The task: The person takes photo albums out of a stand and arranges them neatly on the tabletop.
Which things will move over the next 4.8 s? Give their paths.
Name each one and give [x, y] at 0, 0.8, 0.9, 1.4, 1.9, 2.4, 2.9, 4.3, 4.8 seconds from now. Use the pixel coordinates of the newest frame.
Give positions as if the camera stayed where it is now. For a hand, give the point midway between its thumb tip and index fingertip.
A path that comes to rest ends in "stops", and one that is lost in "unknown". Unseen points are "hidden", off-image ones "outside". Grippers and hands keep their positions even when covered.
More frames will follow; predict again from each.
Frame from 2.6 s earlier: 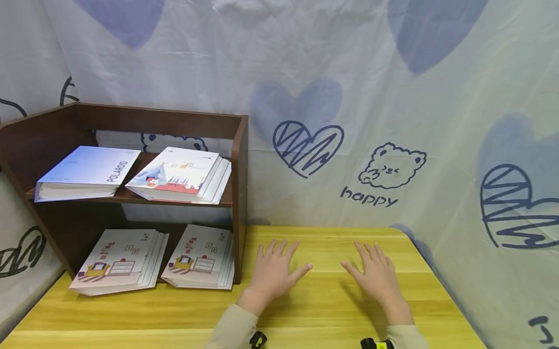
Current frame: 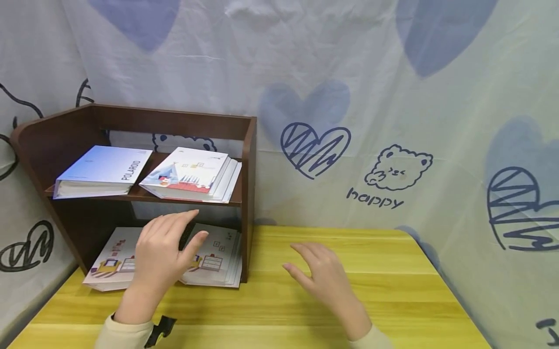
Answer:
left hand: [205, 220] [171, 207] [170, 207] [163, 203] [142, 192] stops
right hand: [285, 250] [244, 246] [239, 245] [232, 237] [229, 219] [229, 204] [228, 203] [223, 210] [222, 211]

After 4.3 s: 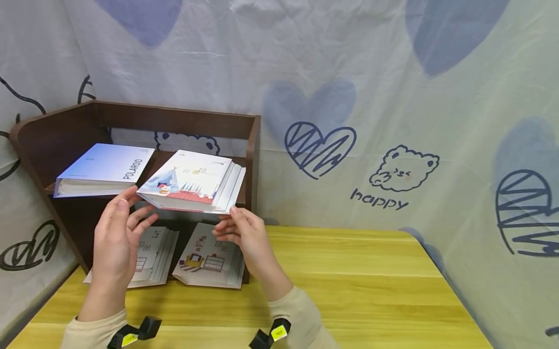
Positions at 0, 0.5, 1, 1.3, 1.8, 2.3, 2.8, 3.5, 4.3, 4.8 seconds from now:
white photo album with teepee cover: [194, 181] [194, 181] [193, 180] [193, 180] [190, 181] [189, 180] [190, 185] [192, 190] [192, 195] [192, 196]
left hand: [138, 192] [140, 193] [139, 194] [143, 196] [155, 199] [162, 205] [163, 210] [164, 212] [164, 215] [166, 216]
right hand: [227, 211] [225, 212] [225, 214] [228, 217] [228, 220] [228, 222] [223, 222] [217, 225] [219, 225] [222, 225]

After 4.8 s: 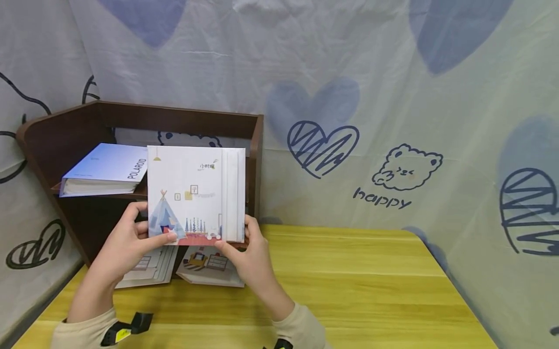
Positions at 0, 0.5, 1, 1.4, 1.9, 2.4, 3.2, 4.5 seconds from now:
white photo album with teepee cover: [196, 196] [198, 194] [204, 194] [210, 195] [218, 197] [230, 201] [242, 207] [261, 216]
left hand: [170, 216] [172, 216] [177, 216] [182, 217] [190, 219] [199, 221] [211, 227] [228, 233]
right hand: [225, 224] [228, 225] [233, 228] [238, 228] [245, 230] [253, 235] [261, 241] [273, 251]

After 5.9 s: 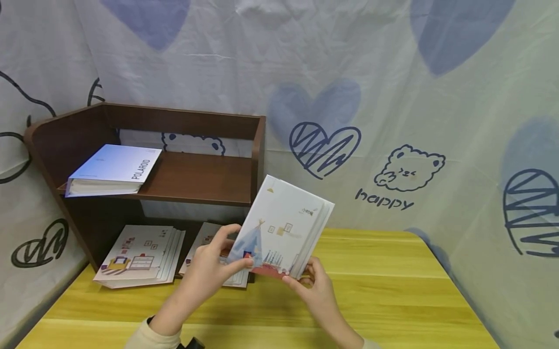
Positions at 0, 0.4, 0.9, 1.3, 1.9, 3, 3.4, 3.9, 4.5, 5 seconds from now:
white photo album with teepee cover: [280, 228] [285, 231] [291, 237] [295, 240] [299, 244] [309, 251] [311, 251] [314, 248] [320, 245] [327, 241]
left hand: [249, 242] [254, 245] [260, 249] [264, 251] [270, 254] [280, 260] [283, 261] [284, 261] [291, 257] [298, 252]
right hand: [287, 264] [290, 266] [295, 272] [299, 275] [304, 279] [315, 284] [320, 282] [327, 279] [334, 275] [342, 271]

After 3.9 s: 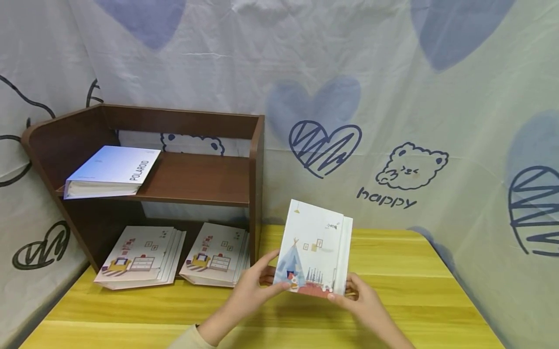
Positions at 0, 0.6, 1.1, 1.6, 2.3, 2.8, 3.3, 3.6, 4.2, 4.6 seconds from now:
white photo album with teepee cover: [314, 248] [321, 246] [328, 241] [338, 237] [347, 234] [353, 235] [359, 235] [362, 235] [367, 237] [371, 239]
left hand: [284, 261] [291, 257] [299, 253] [308, 248] [317, 243] [323, 244] [328, 244] [331, 245] [336, 245] [342, 247]
right hand: [328, 280] [335, 276] [343, 271] [352, 266] [363, 263] [369, 262] [375, 261] [379, 259] [384, 258] [389, 258]

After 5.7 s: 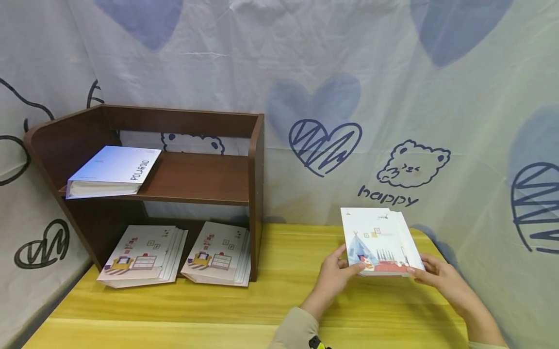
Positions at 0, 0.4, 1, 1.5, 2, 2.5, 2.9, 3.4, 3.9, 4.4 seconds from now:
white photo album with teepee cover: [381, 241] [384, 243] [390, 245] [393, 248] [396, 250] [398, 251] [398, 252] [398, 255] stops
left hand: [352, 248] [354, 250] [357, 249] [355, 253] [358, 257] [359, 264] stops
right hand: [401, 256] [405, 257] [411, 259] [412, 260] [415, 260] stops

